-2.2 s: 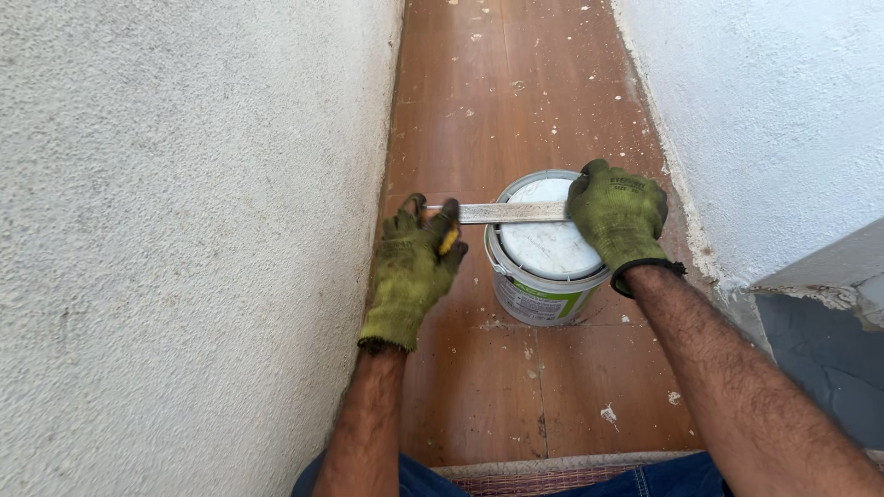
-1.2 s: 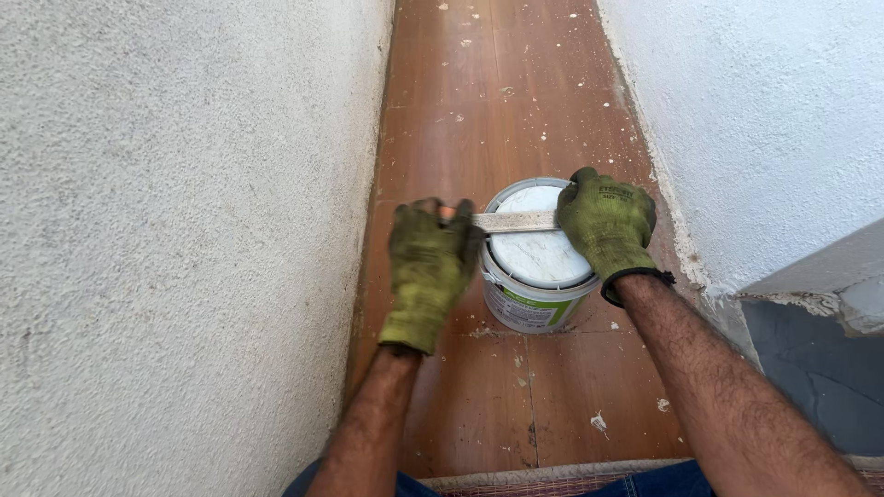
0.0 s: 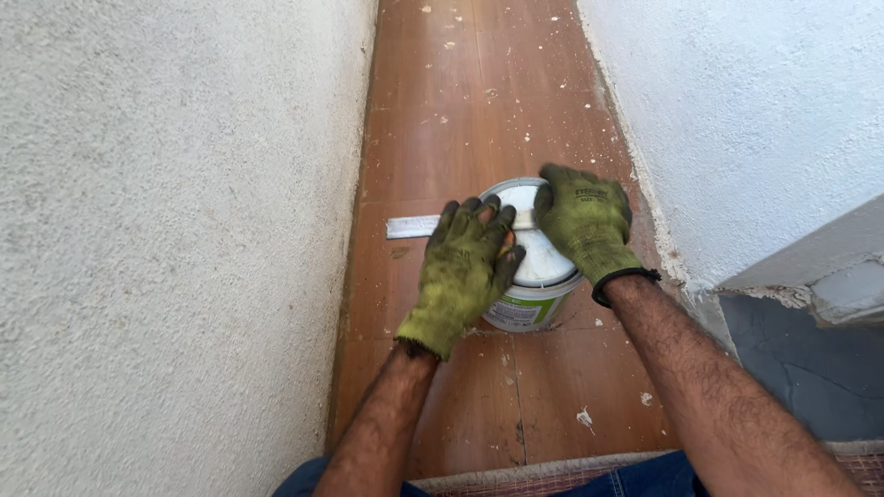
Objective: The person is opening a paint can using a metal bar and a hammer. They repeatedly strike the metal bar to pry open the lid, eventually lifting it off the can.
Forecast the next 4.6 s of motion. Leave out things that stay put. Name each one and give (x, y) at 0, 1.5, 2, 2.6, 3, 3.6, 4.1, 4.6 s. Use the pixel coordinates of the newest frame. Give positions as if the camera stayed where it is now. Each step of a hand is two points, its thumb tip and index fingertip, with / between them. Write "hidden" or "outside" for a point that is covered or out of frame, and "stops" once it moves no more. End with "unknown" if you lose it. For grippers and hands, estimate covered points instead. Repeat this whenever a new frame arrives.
flat metal bar: (500, 221) (498, 220) (482, 227) (481, 227) (482, 227) (472, 232) (468, 240) (458, 247)
left hand: (524, 243)/(510, 203) (441, 257)/(444, 210) (419, 245)/(431, 243) (426, 245)/(425, 246) (424, 249)/(430, 244) (405, 254)/(414, 250) (460, 259)/(443, 247) (468, 256)/(451, 254)
right hand: (540, 192)/(545, 178) (514, 217)/(511, 189) (537, 195)/(536, 191) (527, 185)/(528, 194) (502, 198)/(501, 198) (628, 152)/(622, 185) (558, 173)/(563, 184) (539, 167)/(540, 177)

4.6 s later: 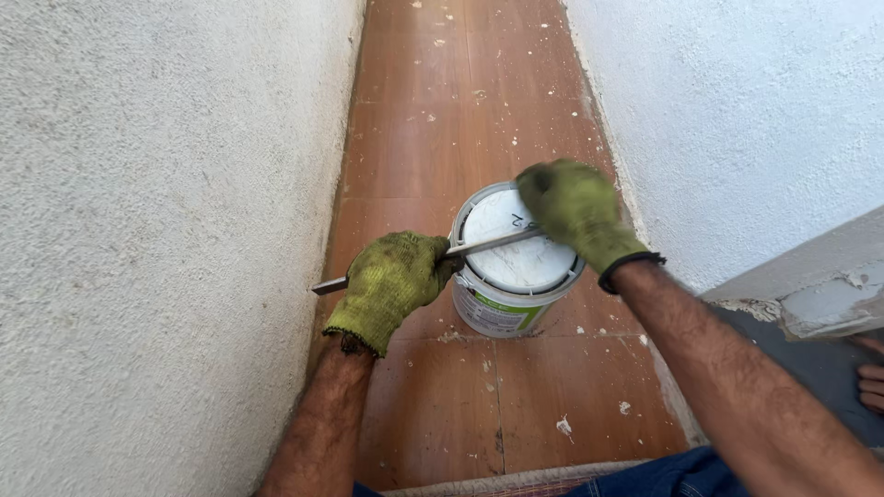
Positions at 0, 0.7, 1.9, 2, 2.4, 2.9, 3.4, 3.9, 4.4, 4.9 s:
left hand: (455, 264)/(437, 262) (459, 273)/(446, 265) (461, 268)/(450, 260) (463, 267)/(449, 257) (457, 274)/(444, 267) (457, 272)/(446, 266) (461, 278)/(443, 266) (498, 259)/(506, 241) (532, 238)/(537, 226) (534, 245)/(536, 237)
right hand: (531, 175)/(531, 185) (567, 171)/(569, 190) (577, 162)/(581, 183) (568, 167)/(575, 182) (558, 167)/(561, 183) (566, 164)/(566, 175) (565, 175)/(566, 197) (550, 190)/(553, 209) (553, 181)/(553, 201) (548, 172)/(547, 194)

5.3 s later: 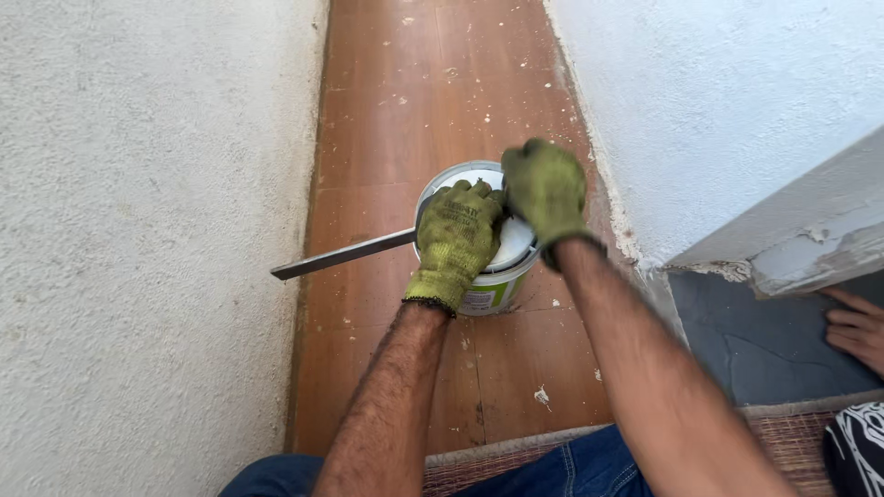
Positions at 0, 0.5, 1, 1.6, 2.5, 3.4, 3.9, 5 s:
yellow-backed folded sandpaper: hidden (553, 168) (512, 179) (543, 191) (522, 192) (510, 169) (512, 174) (517, 179)
left hand: (499, 215)/(501, 208) (502, 215)/(503, 205) (512, 216)/(505, 208) (516, 212)/(504, 204) (508, 211)/(498, 203) (518, 210)/(503, 205) stops
right hand: (517, 150)/(520, 168) (561, 141)/(557, 159) (520, 150)/(524, 167) (543, 151)/(535, 176) (519, 155)/(522, 183) (520, 130)/(518, 166) (528, 132)/(528, 167) (532, 142)/(527, 181)

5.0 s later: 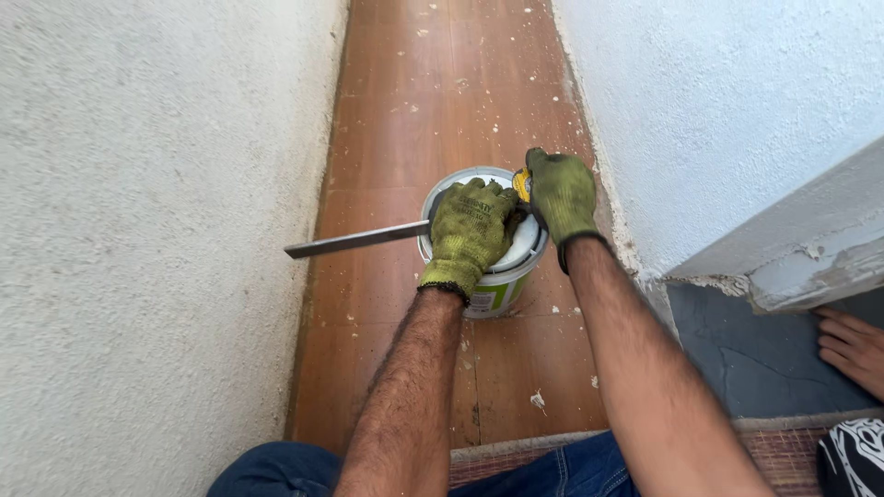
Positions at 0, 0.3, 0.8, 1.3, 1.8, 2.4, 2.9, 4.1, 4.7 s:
yellow-backed folded sandpaper: (522, 185) (528, 214) (527, 205) (521, 185) (525, 190) (520, 215) (522, 204) (526, 214) (522, 186)
right hand: (538, 150)/(532, 187) (541, 164)/(538, 193) (532, 161)/(537, 179) (536, 146)/(535, 182) (522, 156)/(535, 173) (520, 174)/(532, 189) (524, 170)/(536, 188) (531, 171)/(537, 192) (528, 150)/(533, 174)

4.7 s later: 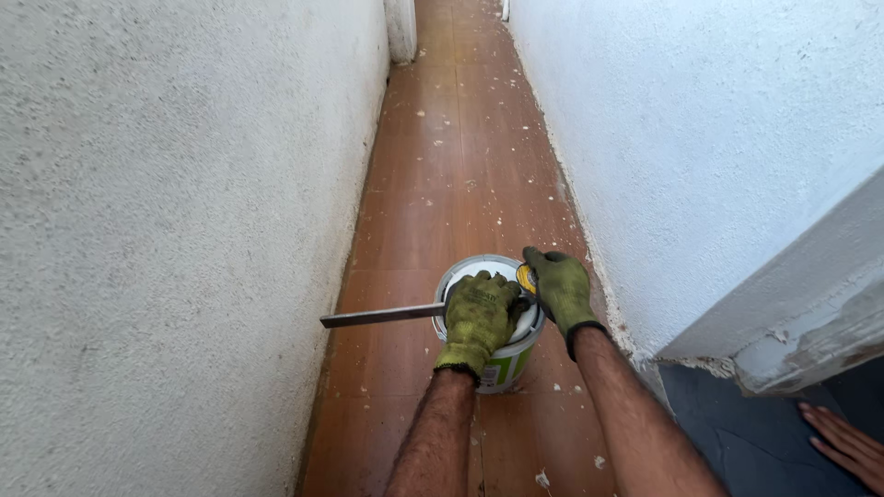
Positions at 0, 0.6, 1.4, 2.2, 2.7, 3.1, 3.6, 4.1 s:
yellow-backed folded sandpaper: (526, 279) (528, 276) (560, 298) (564, 310) (548, 288) (547, 293) (538, 285) (537, 285)
right hand: (531, 249)/(536, 268) (533, 242)/(541, 262) (555, 270)/(566, 279) (569, 285)/(578, 293) (543, 278)/(558, 269) (544, 289)/(554, 273) (530, 293)/(552, 260) (531, 299)/(542, 262)

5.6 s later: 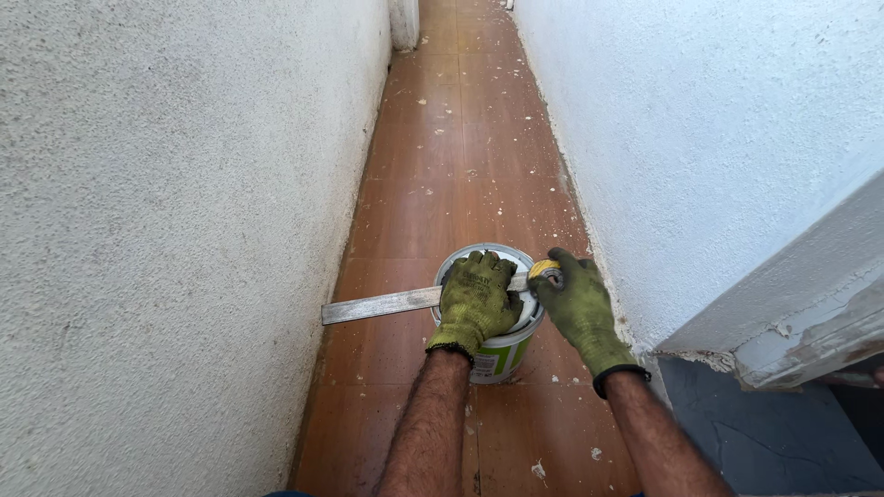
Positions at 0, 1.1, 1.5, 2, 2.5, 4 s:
yellow-backed folded sandpaper: (544, 275) (536, 281) (532, 285) (540, 281) (543, 276) (528, 284)
left hand: (515, 299)/(505, 279) (520, 298)/(510, 275) (514, 296)/(508, 281) (516, 300)/(513, 267) (510, 298)/(506, 281) (498, 285)/(509, 263)
right hand: (534, 287)/(550, 256) (528, 290)/(543, 262) (527, 289)/(546, 256) (531, 292)/(547, 265) (530, 286)/(548, 259) (517, 293)/(535, 266)

